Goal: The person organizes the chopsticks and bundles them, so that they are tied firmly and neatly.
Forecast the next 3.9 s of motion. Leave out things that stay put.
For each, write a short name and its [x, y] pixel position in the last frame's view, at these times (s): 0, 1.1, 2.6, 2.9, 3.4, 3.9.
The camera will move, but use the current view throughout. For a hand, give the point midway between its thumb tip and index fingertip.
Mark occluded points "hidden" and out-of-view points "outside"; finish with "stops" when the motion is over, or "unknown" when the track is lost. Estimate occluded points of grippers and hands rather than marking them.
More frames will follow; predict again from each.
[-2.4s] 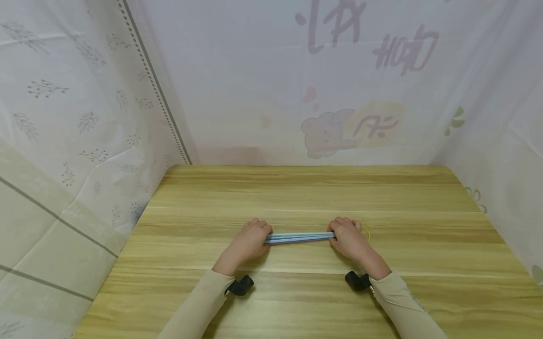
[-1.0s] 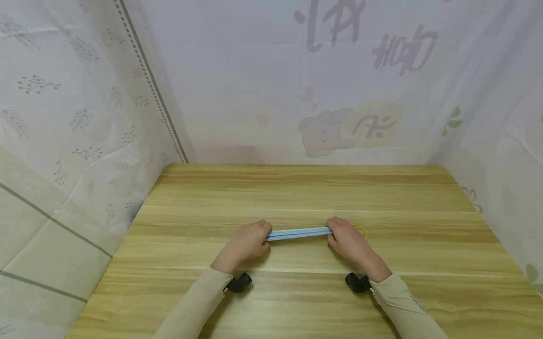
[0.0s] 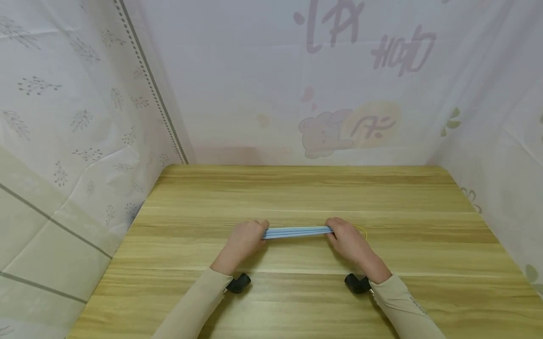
right hand: [320, 234] [316, 230] [318, 209] stops

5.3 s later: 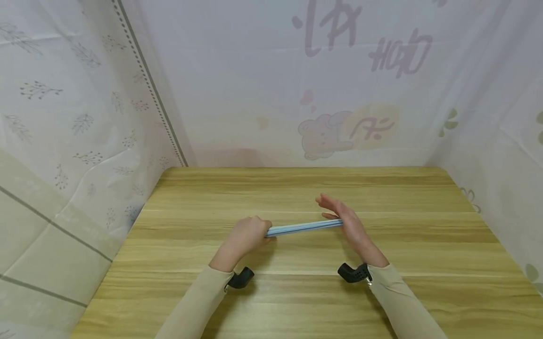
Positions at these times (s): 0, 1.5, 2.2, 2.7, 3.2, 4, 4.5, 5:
left hand: [263, 241] [259, 231] [262, 234] [261, 230] stops
right hand: [323, 198] [334, 187] [324, 194] [324, 193] [342, 193] [352, 242] [356, 249] [354, 239]

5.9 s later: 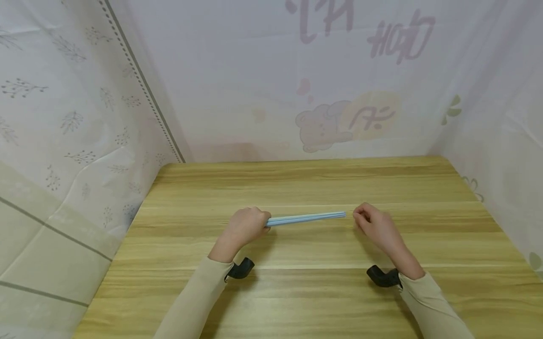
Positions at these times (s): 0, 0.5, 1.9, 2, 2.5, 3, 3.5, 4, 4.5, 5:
bunch of pastel blue chopsticks: [299, 218] [299, 219] [296, 212] [294, 212] [291, 208] [290, 203] [294, 209] stops
yellow rubber band: [353, 218] [346, 209] [316, 217] [316, 219] [311, 225] [315, 217] [333, 209] [327, 208] [323, 211] [321, 218]
right hand: [349, 216] [340, 208] [312, 224] [312, 225] [304, 239] [311, 215] [329, 202] [322, 201] [320, 206] [320, 216]

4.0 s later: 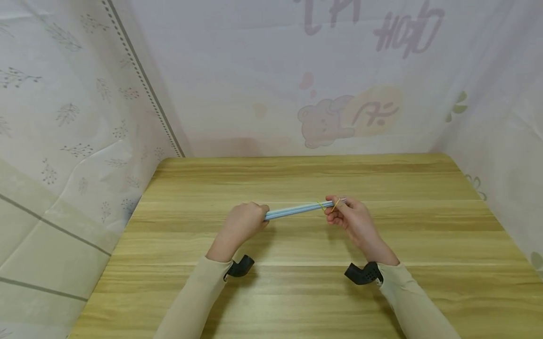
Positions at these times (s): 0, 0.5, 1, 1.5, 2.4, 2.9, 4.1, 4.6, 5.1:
yellow rubber band: [330, 206] [325, 209] [324, 216] [325, 221] [320, 224] [328, 211] stops
right hand: [324, 198] [322, 204] [322, 213] [325, 230] [317, 221] [328, 206] stops

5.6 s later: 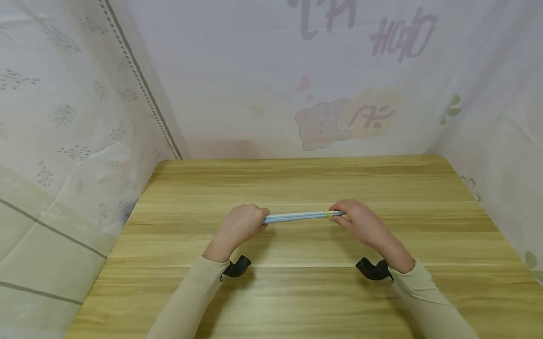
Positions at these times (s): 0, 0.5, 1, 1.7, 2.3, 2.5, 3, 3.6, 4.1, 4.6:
right hand: [325, 218] [316, 217] [311, 218] [322, 218] [313, 220] [310, 221] [305, 222] [318, 223] [314, 224] [310, 221]

